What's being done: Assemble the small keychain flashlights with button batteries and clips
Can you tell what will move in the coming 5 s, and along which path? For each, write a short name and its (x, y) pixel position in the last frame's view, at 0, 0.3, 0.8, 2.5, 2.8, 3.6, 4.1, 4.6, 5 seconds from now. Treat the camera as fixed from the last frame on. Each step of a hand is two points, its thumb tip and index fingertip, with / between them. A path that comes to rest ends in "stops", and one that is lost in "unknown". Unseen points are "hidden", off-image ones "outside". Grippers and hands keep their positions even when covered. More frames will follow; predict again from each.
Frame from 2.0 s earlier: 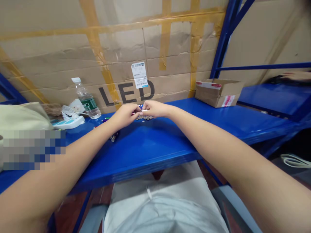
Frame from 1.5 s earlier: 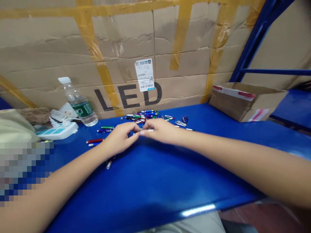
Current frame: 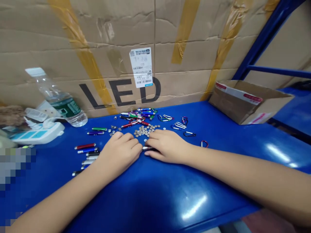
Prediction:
silver keychain flashlight: (148, 148) (147, 150) (147, 151) (162, 118) (160, 121) (156, 132) (150, 146) (147, 142) (148, 142)
small carabiner clip: hidden hidden hidden (176, 117) (177, 109) (166, 124) (157, 139) (153, 139) (152, 138)
left hand: (143, 146)/(136, 151) (138, 149)/(138, 150) (142, 153)/(140, 154) (166, 118)/(165, 118) (170, 123)/(164, 122) (161, 134)/(156, 132) (155, 144)/(155, 151) (149, 144)/(144, 144) (148, 142)/(144, 138)
right hand: (146, 153)/(149, 147) (146, 153)/(148, 150) (147, 155)/(149, 152) (177, 119)/(178, 118) (178, 111)/(177, 111) (165, 127)/(166, 129) (157, 140)/(156, 138) (156, 145)/(150, 130) (158, 150)/(147, 133)

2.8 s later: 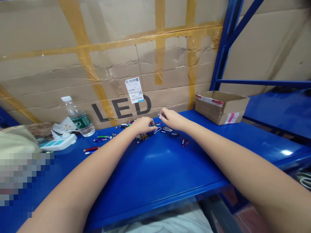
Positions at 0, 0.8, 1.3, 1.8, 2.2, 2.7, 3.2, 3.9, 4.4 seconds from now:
silver keychain flashlight: (149, 126) (142, 132) (136, 141) (135, 140) (137, 141) (137, 139) (145, 124) (136, 131) (136, 131)
small carabiner clip: (160, 116) (150, 127) (144, 137) (139, 137) (140, 137) (140, 136) (137, 122) hidden hidden
purple keychain flashlight: hidden hidden hidden hidden hidden hidden (106, 163) (106, 163) (113, 147)
left hand: (156, 128)/(153, 127) (146, 133)/(143, 133) (139, 139)/(141, 146) (137, 141)/(135, 143) (137, 141)/(135, 139) (137, 139)/(134, 139) (138, 123)/(136, 127) (99, 147)/(92, 152) (113, 151)/(112, 152)
right hand: (160, 117)/(161, 117) (149, 129)/(151, 130) (143, 139)/(143, 138) (142, 141)/(137, 131) (144, 145)/(136, 133) (140, 140)/(139, 130) (150, 128)/(145, 125) (144, 144)/(143, 144) (143, 146)/(137, 142)

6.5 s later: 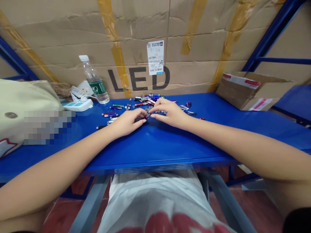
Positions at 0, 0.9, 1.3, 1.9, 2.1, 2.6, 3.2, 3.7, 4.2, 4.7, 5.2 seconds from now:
silver button battery: hidden hidden hidden hidden hidden (157, 114) (149, 117) (148, 117) hidden hidden hidden
right hand: (153, 115)/(149, 114) (156, 114)/(153, 112) (158, 117)/(153, 115) (158, 118)/(157, 118) (157, 117)/(155, 116) (157, 114)/(158, 115) (150, 118)/(149, 119) (152, 119)/(149, 118) (153, 122)/(149, 121) (166, 111)/(166, 109) (164, 114)/(165, 114)

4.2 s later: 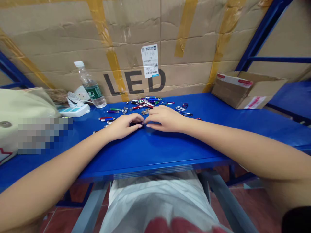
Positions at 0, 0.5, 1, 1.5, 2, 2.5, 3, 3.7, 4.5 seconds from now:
silver button battery: hidden (161, 115) (161, 116) (146, 120) (145, 122) (145, 121) hidden hidden hidden
silver button battery: hidden hidden hidden hidden hidden hidden (161, 113) (149, 114) (144, 119)
right hand: (149, 125)/(145, 124) (163, 113)/(163, 112) (161, 116)/(162, 117) (148, 121)/(149, 121) (148, 123)/(147, 122) (148, 122)/(147, 123) (161, 112)/(163, 112) (151, 115)/(150, 114) (146, 120)/(145, 119)

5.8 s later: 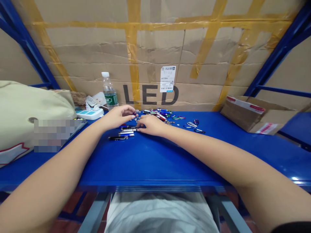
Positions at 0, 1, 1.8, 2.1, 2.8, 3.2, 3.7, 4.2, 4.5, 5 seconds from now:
purple keychain flashlight: (135, 115) (161, 132) (160, 135) (161, 134) (159, 133) (162, 134) (162, 131) (161, 132) (161, 133) (161, 135)
silver flashlight end cap with ring: (137, 128) (169, 130) (168, 133) (167, 134) (172, 130) (168, 134) (167, 130) (166, 131) (166, 132) (166, 134)
left hand: (137, 117)/(137, 113) (162, 138)/(163, 133) (160, 139)/(163, 136) (162, 139)/(164, 135) (160, 136)/(162, 132) (163, 137)/(165, 134) (161, 134)/(163, 131) (162, 133)/(162, 131) (163, 134)/(163, 133) (163, 136)/(162, 135)
right hand: (139, 129)/(138, 128) (173, 130)/(171, 130) (171, 134)/(172, 135) (172, 134)/(171, 135) (174, 131)/(174, 132) (172, 134)/(172, 135) (169, 131)/(171, 133) (172, 130)/(169, 124) (171, 135)/(168, 131) (179, 125)/(182, 129)

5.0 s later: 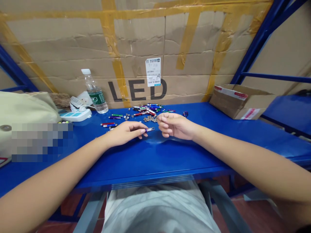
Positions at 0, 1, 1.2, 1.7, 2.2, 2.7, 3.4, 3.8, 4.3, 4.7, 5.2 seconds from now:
purple keychain flashlight: (147, 130) (149, 133) (149, 130) (151, 127) (149, 126) (147, 125) (147, 129) (146, 132) (142, 123) (143, 124) (145, 129)
silver flashlight end cap with ring: (152, 129) (155, 133) (153, 130) (154, 127) (153, 126) (152, 124) (152, 130) (152, 133) (147, 122) (148, 123) (149, 127)
purple carabiner clip: hidden hidden hidden hidden hidden hidden (163, 109) (155, 125) stops
right hand: (161, 118)/(166, 122) (158, 135)/(163, 134) (155, 131)/(161, 135) (155, 127)/(158, 131) (157, 127)/(158, 127) (170, 112)/(170, 114) (166, 108)/(165, 103) (154, 124)/(155, 125) (151, 128)/(151, 128) (152, 130)/(153, 126) (155, 127)/(157, 126)

